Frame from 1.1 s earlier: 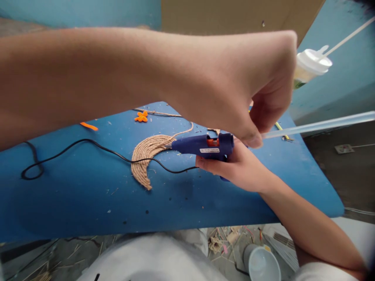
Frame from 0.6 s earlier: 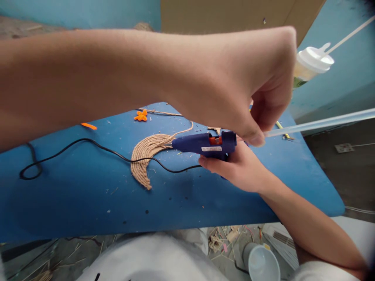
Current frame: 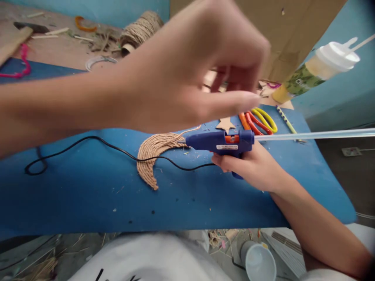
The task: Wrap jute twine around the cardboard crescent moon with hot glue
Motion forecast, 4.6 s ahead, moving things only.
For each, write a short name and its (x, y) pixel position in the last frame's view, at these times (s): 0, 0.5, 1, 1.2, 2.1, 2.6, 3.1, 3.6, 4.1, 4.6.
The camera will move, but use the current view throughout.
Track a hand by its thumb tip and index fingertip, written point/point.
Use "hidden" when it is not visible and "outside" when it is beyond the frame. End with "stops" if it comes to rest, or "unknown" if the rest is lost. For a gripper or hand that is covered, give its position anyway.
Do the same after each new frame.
blue hot glue gun: (224, 142) (214, 151) (213, 152) (213, 152) (216, 153) (217, 154) (218, 155) (233, 155) (233, 127) (224, 136)
translucent glue stick: (313, 136) (267, 146) (254, 147) (254, 147) (256, 151) (256, 152) (256, 153) (268, 153) (295, 180) (193, 158)
left hand: (244, 101)/(227, 104) (151, 141)/(154, 139) (150, 141)/(154, 139) (150, 140)/(153, 140) (151, 139)/(153, 140) (151, 138)/(153, 140) (151, 139)/(153, 140) (150, 140)/(154, 139) (159, 188)/(150, 181) (162, 166)/(158, 145)
right hand: (212, 159)/(221, 161) (201, 162)/(211, 163) (200, 165)/(205, 171) (200, 164)/(205, 170) (206, 165)/(207, 171) (204, 165)/(209, 172) (206, 166)/(209, 173) (208, 165)/(214, 171) (221, 145)/(218, 143) (221, 149)/(234, 149)

